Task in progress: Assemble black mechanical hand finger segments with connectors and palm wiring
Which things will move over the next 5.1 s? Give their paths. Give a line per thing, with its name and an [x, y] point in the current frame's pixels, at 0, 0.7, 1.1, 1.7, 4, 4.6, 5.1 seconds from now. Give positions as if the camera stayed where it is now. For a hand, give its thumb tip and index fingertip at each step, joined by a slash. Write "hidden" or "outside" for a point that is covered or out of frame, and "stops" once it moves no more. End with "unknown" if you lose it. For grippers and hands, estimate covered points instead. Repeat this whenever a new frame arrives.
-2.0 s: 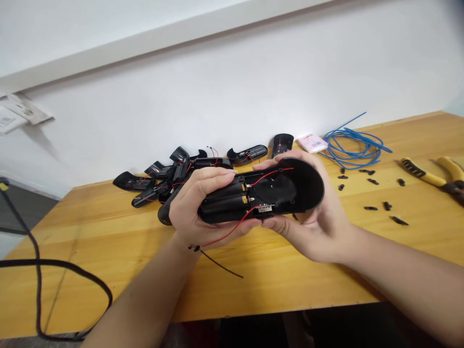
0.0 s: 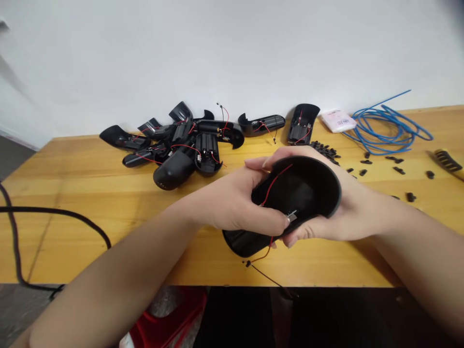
black plastic shell with red wires: [284, 203] [295, 205] [273, 159] [277, 174] hidden hidden hidden
left hand: [291, 225]/[291, 215] [300, 237]/[297, 232] [294, 163]/[290, 153] [304, 156]/[292, 174] [280, 174]/[279, 171] [281, 175]/[279, 179] [283, 174]/[279, 181]
right hand: [285, 246]/[262, 164] [288, 251]/[260, 171] [286, 178]/[269, 141] [298, 162]/[263, 152] unknown

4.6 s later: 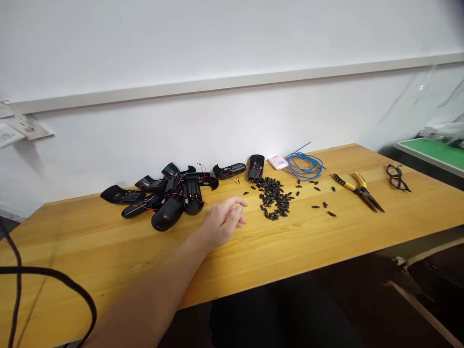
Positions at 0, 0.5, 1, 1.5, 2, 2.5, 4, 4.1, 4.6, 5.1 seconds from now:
black plastic shell with red wires: [255, 168] [255, 168] [254, 166] [242, 190] [232, 187] [230, 194] [222, 187] [221, 187] [221, 188] [217, 194]
left hand: [241, 207]/[245, 209] [242, 206]/[245, 210] [240, 206]/[242, 213] [247, 210]/[223, 182] [239, 203]/[231, 183] [230, 199]/[236, 191] [223, 187]/[224, 189] [223, 187]/[223, 189] [225, 192]/[223, 190] [233, 202]/[223, 187]

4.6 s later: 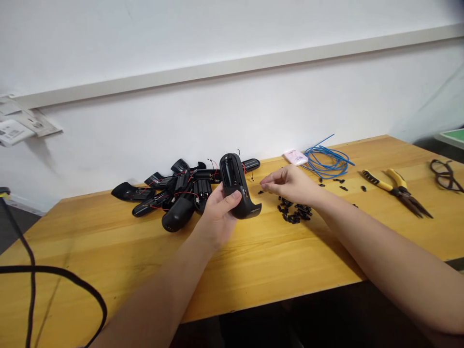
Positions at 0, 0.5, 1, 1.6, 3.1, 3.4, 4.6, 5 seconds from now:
black plastic shell with red wires: [238, 187] [233, 194] [229, 194] [225, 211] [240, 216] [242, 215] [229, 200] [227, 197]
small black plastic switch cap: hidden [265, 175] [263, 175] [263, 175] [247, 209] [249, 211] hidden hidden
left hand: [244, 191]/[239, 189] [252, 204]/[239, 186] [247, 203]/[240, 190] [216, 203]/[224, 208] [243, 197]/[253, 188] [248, 200]/[248, 199] [241, 201]/[229, 188] [243, 202]/[225, 188]
right hand: [261, 189]/[260, 189] [263, 174]/[263, 178] [262, 177]/[263, 176] [264, 176]/[258, 176] [247, 212]/[254, 218] [250, 217]/[256, 218] [242, 207]/[246, 200] [243, 210]/[232, 207]

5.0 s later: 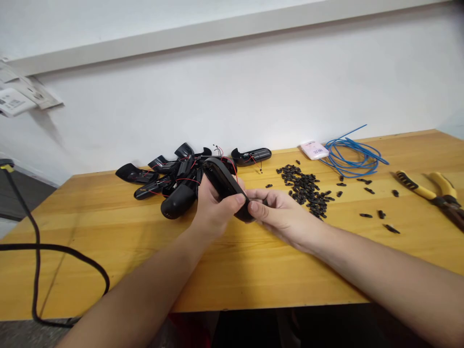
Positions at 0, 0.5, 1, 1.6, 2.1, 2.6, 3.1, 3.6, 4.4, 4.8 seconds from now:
black plastic shell with red wires: [228, 189] [254, 177] [258, 181] [260, 185] [262, 191] [260, 190] [261, 190] [273, 185] [271, 183] hidden
left hand: [247, 197]/[227, 179] [261, 206]/[222, 155] [255, 200]/[236, 164] [259, 209]/[246, 166] [264, 221]/[247, 173] [261, 221]/[246, 177] [264, 221]/[245, 173] [255, 216]/[251, 169] [264, 212]/[257, 177] [262, 220]/[263, 188]
right hand: [246, 207]/[234, 200] [263, 202]/[270, 170] [267, 201]/[269, 164] [268, 205]/[270, 167] [264, 219]/[287, 168] [265, 212]/[281, 176] [263, 215]/[282, 172] [259, 220]/[299, 150] [264, 209]/[284, 146] unknown

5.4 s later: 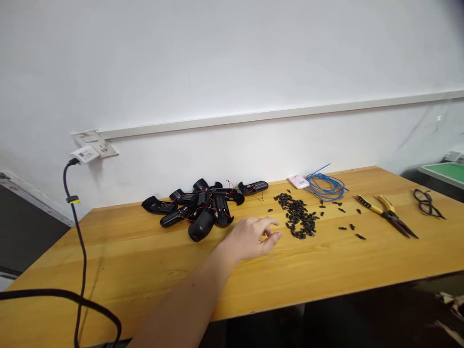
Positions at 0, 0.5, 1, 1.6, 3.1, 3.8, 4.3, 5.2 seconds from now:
black plastic shell with red wires: [253, 188] [253, 188] [254, 188] [261, 211] [258, 214] [254, 209] [257, 205] [263, 204]
left hand: [279, 237]/[279, 227] [275, 234]/[276, 236] [276, 233]/[278, 235] [247, 201]/[261, 206] [264, 213]/[259, 203] [256, 202]/[251, 197] [256, 206]/[251, 198] [259, 210]/[266, 200]

